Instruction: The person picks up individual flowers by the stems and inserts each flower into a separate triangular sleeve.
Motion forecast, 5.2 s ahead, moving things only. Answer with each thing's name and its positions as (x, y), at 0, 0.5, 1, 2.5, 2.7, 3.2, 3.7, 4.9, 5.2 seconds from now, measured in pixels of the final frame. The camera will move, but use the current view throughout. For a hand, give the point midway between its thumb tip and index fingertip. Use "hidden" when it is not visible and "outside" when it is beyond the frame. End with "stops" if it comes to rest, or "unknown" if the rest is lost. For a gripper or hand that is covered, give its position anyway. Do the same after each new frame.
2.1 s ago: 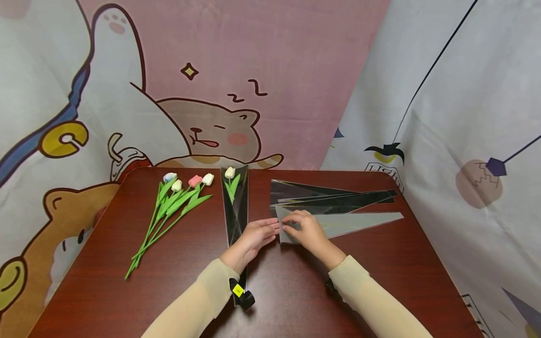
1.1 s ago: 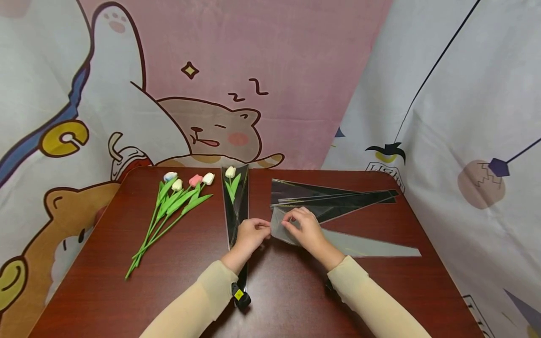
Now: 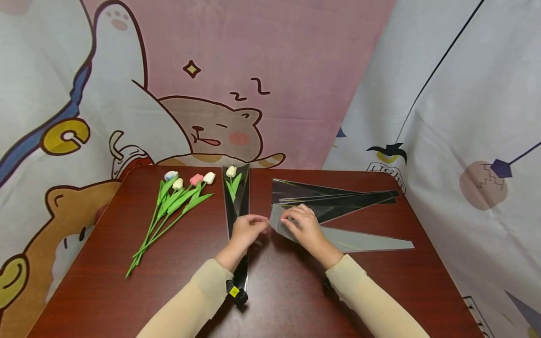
blue-and-white tulip: (157, 209) (157, 209) (157, 209) (137, 177) (149, 187) (184, 197) (200, 199) (209, 200) (213, 201)
left hand: (270, 222) (215, 214) (146, 230) (167, 202) (190, 204) (228, 207) (242, 207) (247, 209) (249, 209)

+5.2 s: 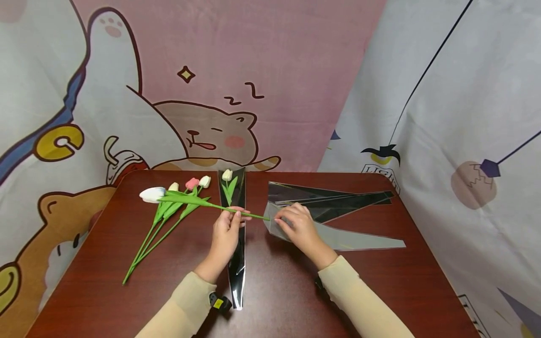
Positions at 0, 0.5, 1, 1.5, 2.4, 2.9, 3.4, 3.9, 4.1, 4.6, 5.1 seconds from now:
silver-gray triangular sleeve: (330, 238) (329, 237) (328, 236) (329, 236) (325, 235) (324, 235) (323, 236) (322, 237) (322, 236) (322, 236) (317, 229)
blue-and-white tulip: (208, 205) (215, 208) (217, 207) (220, 206) (228, 206) (233, 207) (236, 207) (240, 213) (241, 214) (242, 214) (250, 219)
left hand: (245, 212) (251, 214) (247, 212) (245, 212) (246, 212) (250, 214) (247, 213) (253, 217) (253, 219) (251, 218) (256, 221)

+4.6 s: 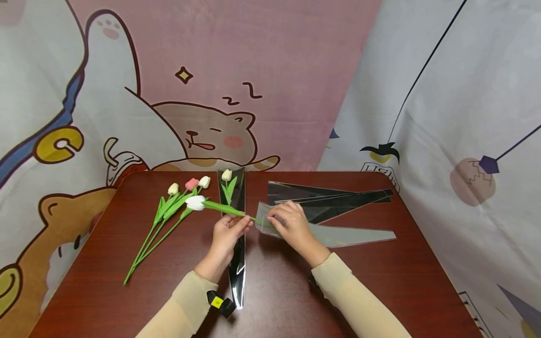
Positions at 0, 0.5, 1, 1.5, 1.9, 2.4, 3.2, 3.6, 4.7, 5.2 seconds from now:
blue-and-white tulip: (241, 214) (249, 219) (253, 221) (256, 221) (256, 220) (256, 218) (262, 221) (264, 223) (272, 223) (271, 224)
left hand: (250, 217) (256, 221) (254, 219) (248, 219) (240, 218) (232, 213) (241, 216) (245, 217) (246, 223) (234, 215)

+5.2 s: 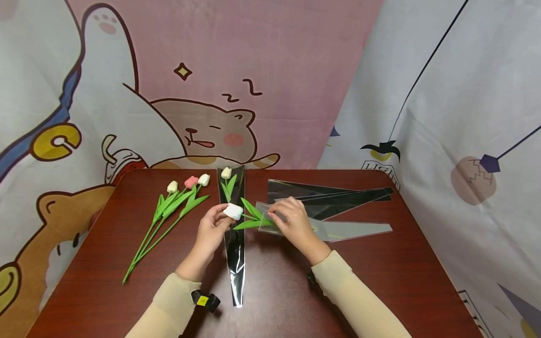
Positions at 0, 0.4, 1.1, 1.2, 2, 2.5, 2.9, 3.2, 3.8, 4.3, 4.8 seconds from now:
silver-gray triangular sleeve: (320, 230) (319, 229) (319, 228) (318, 228) (318, 228) (318, 228) (314, 228) (315, 226) (315, 225) (315, 222) (300, 219)
blue-and-white tulip: (271, 223) (280, 224) (285, 224) (285, 225) (290, 226) (293, 226) (296, 226) (297, 225) (296, 223) (296, 219) (292, 216)
left hand: (233, 213) (241, 217) (242, 218) (243, 218) (249, 221) (252, 222) (257, 225) (251, 219) (260, 230) (257, 224) (244, 213)
right hand: (271, 215) (268, 216) (268, 216) (268, 216) (266, 217) (266, 217) (263, 217) (265, 214) (268, 210) (271, 206) (300, 206)

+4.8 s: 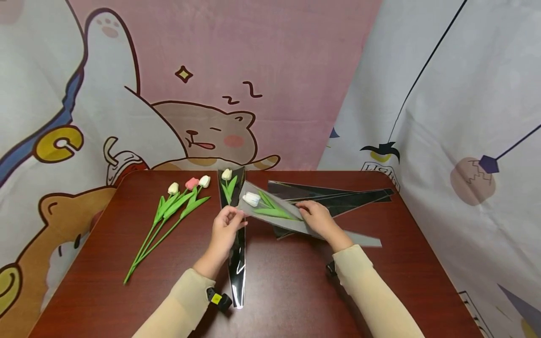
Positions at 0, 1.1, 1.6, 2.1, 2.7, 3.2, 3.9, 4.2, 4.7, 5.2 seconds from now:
silver-gray triangular sleeve: (300, 220) (254, 215) (250, 235) stops
blue-and-white tulip: (292, 217) (248, 187) (245, 206) stops
black triangular sleeve: (329, 206) (329, 206) (329, 206) (329, 206) (329, 206) (325, 206) (326, 208) (327, 211) (328, 217) (328, 218)
left hand: (244, 214) (242, 198) (239, 208) (239, 210) (239, 212) (249, 217) (274, 226) (274, 222) stops
right hand: (300, 207) (268, 198) (261, 210) (260, 213) (261, 215) (290, 216) (299, 219) (298, 220) (287, 219) (279, 218)

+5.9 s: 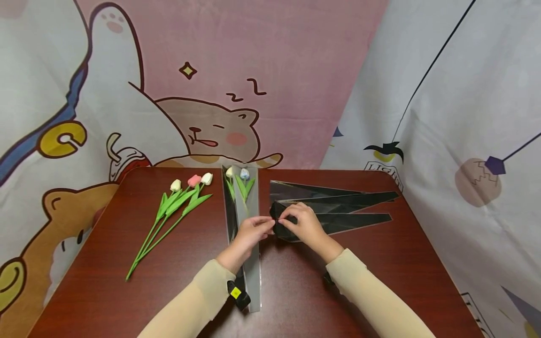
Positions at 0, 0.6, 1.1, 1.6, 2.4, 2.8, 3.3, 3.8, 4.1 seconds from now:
black triangular sleeve: (330, 223) (335, 242) (328, 225) (326, 223) (330, 225) stops
cream-white tulip: (158, 222) (158, 222) (158, 222) (158, 222) (158, 222) (158, 222) (157, 220) (155, 207) (153, 184)
left hand: (276, 222) (266, 226) (269, 222) (270, 219) (176, 224) (140, 247) (140, 251) (141, 235) (153, 214)

